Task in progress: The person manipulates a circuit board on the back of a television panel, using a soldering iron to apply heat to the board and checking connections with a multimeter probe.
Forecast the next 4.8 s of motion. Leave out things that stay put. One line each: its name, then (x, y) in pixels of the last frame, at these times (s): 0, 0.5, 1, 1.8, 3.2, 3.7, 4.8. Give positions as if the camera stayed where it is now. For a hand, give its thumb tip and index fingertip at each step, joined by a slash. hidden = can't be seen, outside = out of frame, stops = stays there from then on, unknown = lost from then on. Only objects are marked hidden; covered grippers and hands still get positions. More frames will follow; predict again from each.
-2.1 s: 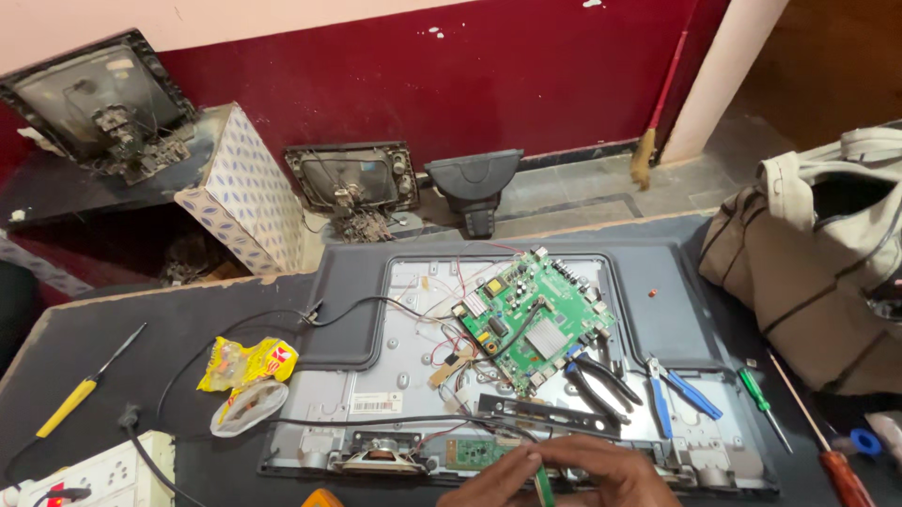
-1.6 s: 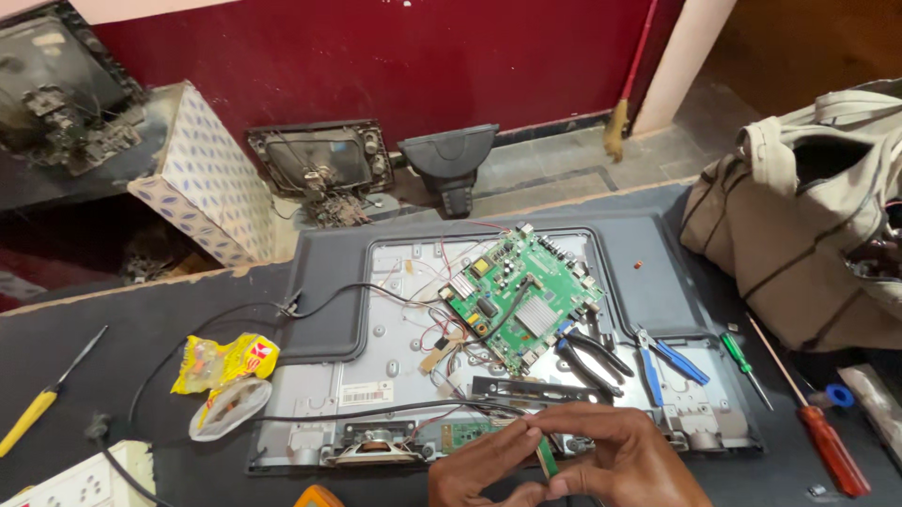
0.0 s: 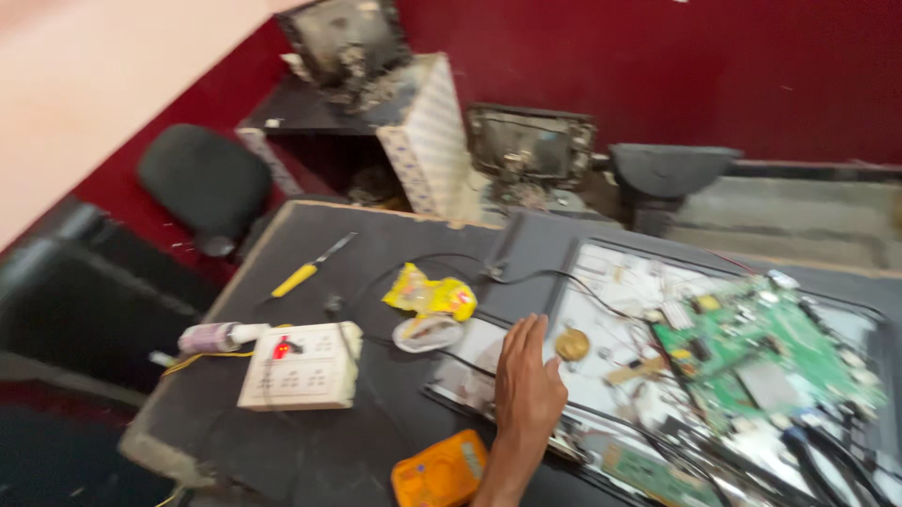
yellow-handled soldering iron: (309, 269) (309, 269) (319, 285) (293, 256) (532, 374) (438, 373) (432, 392)
left hand: (548, 363)/(536, 322) (338, 322)/(322, 296) (311, 310)/(296, 300) (309, 296)/(300, 279) (524, 466)/(557, 455) (484, 422)/(504, 419) (492, 440)/(513, 443)

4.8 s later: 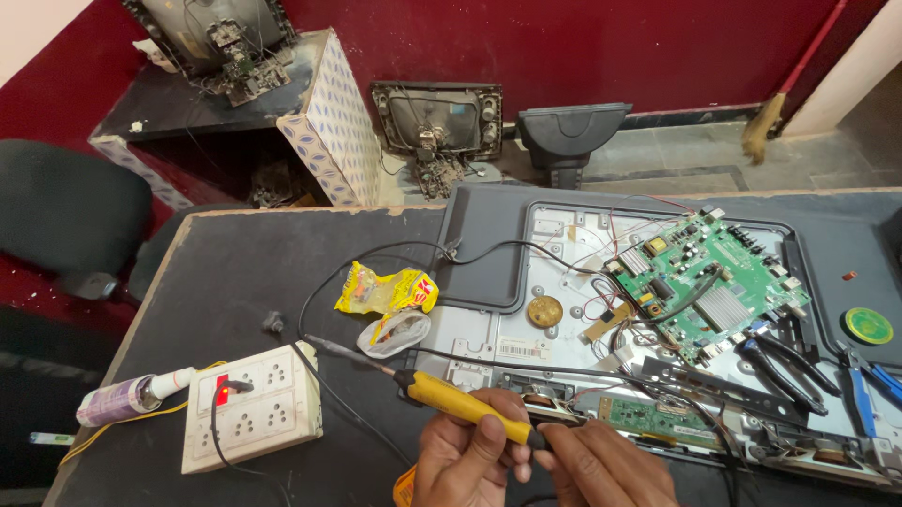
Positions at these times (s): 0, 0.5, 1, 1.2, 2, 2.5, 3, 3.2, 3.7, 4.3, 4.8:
yellow-handled soldering iron: (421, 387) (428, 386) (430, 395) (432, 394) (436, 393) (436, 386) (443, 393) (442, 398) (442, 404) (435, 405) (431, 406)
left hand: (490, 418)/(510, 413) (497, 418)/(512, 415) (500, 422)/(516, 415) (505, 425)/(520, 417) (514, 426)/(520, 411) (504, 408)/(518, 400) (508, 409)/(527, 405) (506, 412)/(525, 406) (503, 414)/(528, 412) (507, 422)/(523, 411) (506, 421)/(522, 407)
right hand: (540, 443)/(553, 423) (547, 446)/(551, 435) (545, 445)/(558, 420) (551, 444)/(563, 421) (556, 428)/(557, 431) (553, 438)/(554, 410) (558, 433)/(562, 411) (553, 436)/(560, 413) (553, 443)/(561, 416) (548, 442)/(556, 415) (556, 436)/(569, 410)

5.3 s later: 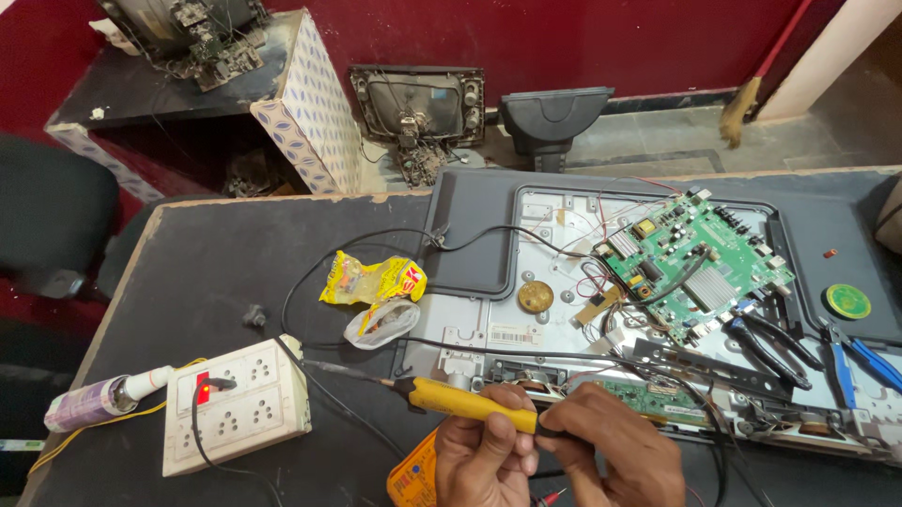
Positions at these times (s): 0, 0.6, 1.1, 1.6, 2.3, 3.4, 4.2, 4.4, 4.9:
yellow-handled soldering iron: (421, 393) (424, 392) (446, 362) (574, 375) (578, 322) (786, 370) (833, 345) (819, 233) (807, 199)
large green circuit board: (692, 266) (692, 266) (692, 266) (692, 266) (692, 266) (686, 245) (686, 274) (684, 270) (693, 256)
left hand: (499, 417)/(513, 402) (514, 422)/(527, 409) (500, 401)/(525, 413) (599, 423)/(605, 460) (504, 396)/(509, 402) (635, 237)/(631, 217) (654, 229)/(650, 203) (650, 229)/(655, 205) (661, 218)/(671, 198)
right hand: (541, 431)/(555, 416) (552, 423)/(562, 411) (567, 415)/(550, 401) (583, 416)/(580, 377) (578, 343)/(582, 322) (840, 390)/(798, 372) (867, 340)/(839, 333) (838, 260)/(827, 246) (763, 235)/(789, 205)

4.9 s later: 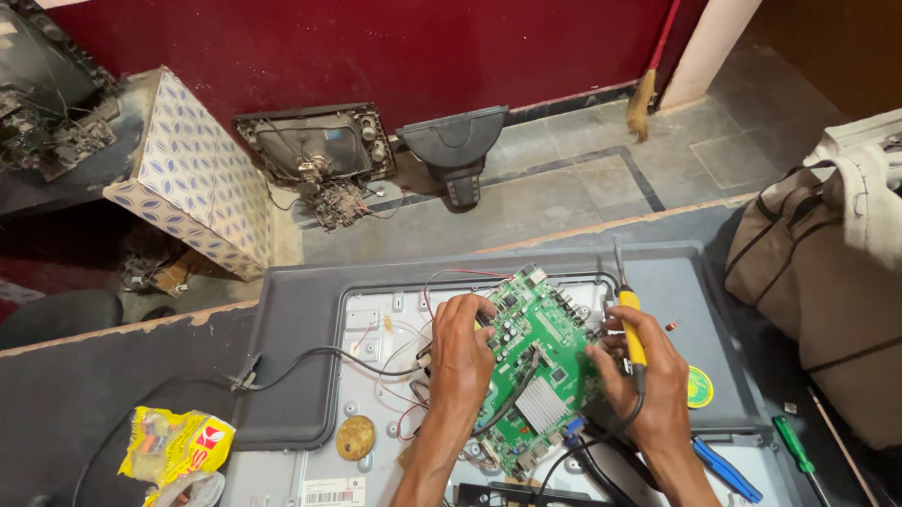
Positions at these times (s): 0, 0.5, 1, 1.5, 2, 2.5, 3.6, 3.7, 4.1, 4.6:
yellow-handled soldering iron: (629, 301) (616, 324) (442, 441) (485, 449) (561, 491) (537, 489) (522, 488) (520, 487) (519, 484) (515, 480)
large green circuit board: (530, 369) (508, 353) (449, 405) (423, 436) (420, 447) stops
left hand: (486, 333)/(487, 313) (457, 326)/(466, 315) (370, 397)/(394, 370) (353, 455)/(370, 400) (323, 467)/(348, 434) stops
right hand: (590, 348)/(611, 309) (563, 385)/(589, 359) (428, 503)/(420, 484) (515, 454)/(490, 470) (577, 501)/(565, 471) outside/(553, 468) outside/(535, 467) outside/(533, 467) outside/(533, 467) (537, 505)/(531, 461)

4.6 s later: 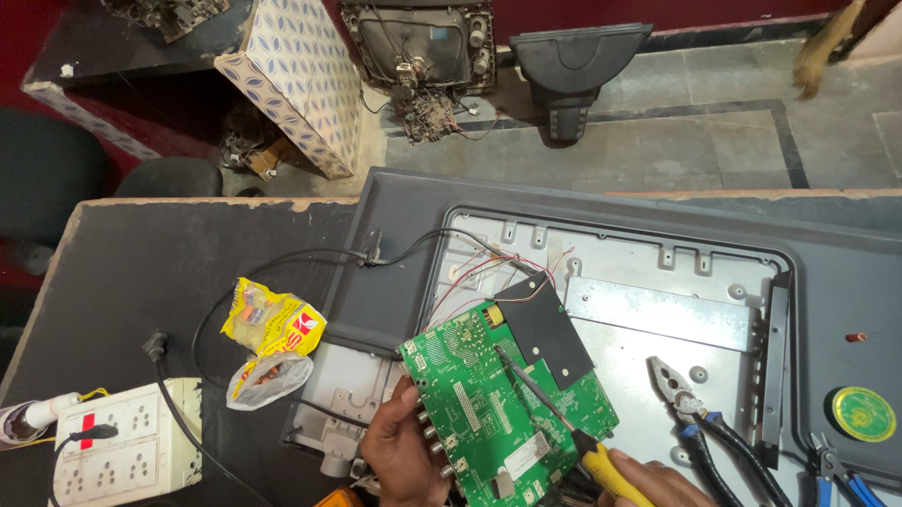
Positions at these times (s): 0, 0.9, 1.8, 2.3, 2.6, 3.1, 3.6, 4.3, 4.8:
yellow-handled soldering iron: (596, 459) (613, 439) (596, 452) (607, 445) (620, 436) (618, 439) (603, 461) (612, 451) (611, 450)
right hand: (618, 493)/(621, 446) (663, 450)/(641, 435) (614, 484)/(620, 455) (643, 465)/(646, 445) (664, 450)/(656, 437) (665, 457)/(657, 441) (622, 488)/(615, 455) (643, 481)/(642, 451) (642, 478)/(643, 451)

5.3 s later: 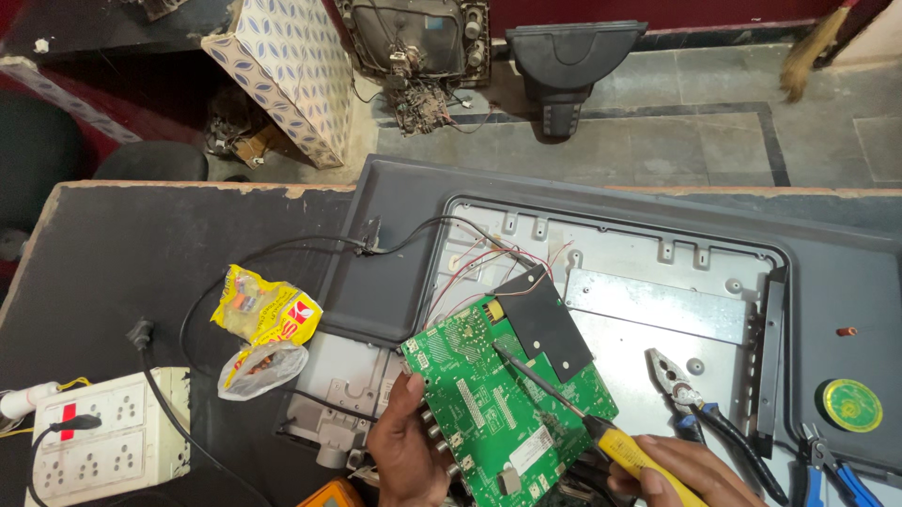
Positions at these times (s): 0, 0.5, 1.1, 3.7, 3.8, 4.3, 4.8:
yellow-handled soldering iron: (613, 441) (616, 437) (726, 420) hidden (610, 462) (588, 448) (748, 402)
large green circuit board: (507, 396) (511, 396) (547, 398) hidden (509, 378) (511, 399) (505, 399)
left hand: (412, 376)/(441, 357) (415, 376)/(440, 353) (502, 349)/(532, 348) (485, 210)/(483, 178) (403, 291)/(409, 260) (465, 420)/(449, 351) (448, 423)/(435, 352)
right hand: (651, 466)/(649, 441) (659, 457)/(657, 439) (709, 430)/(673, 425) unknown

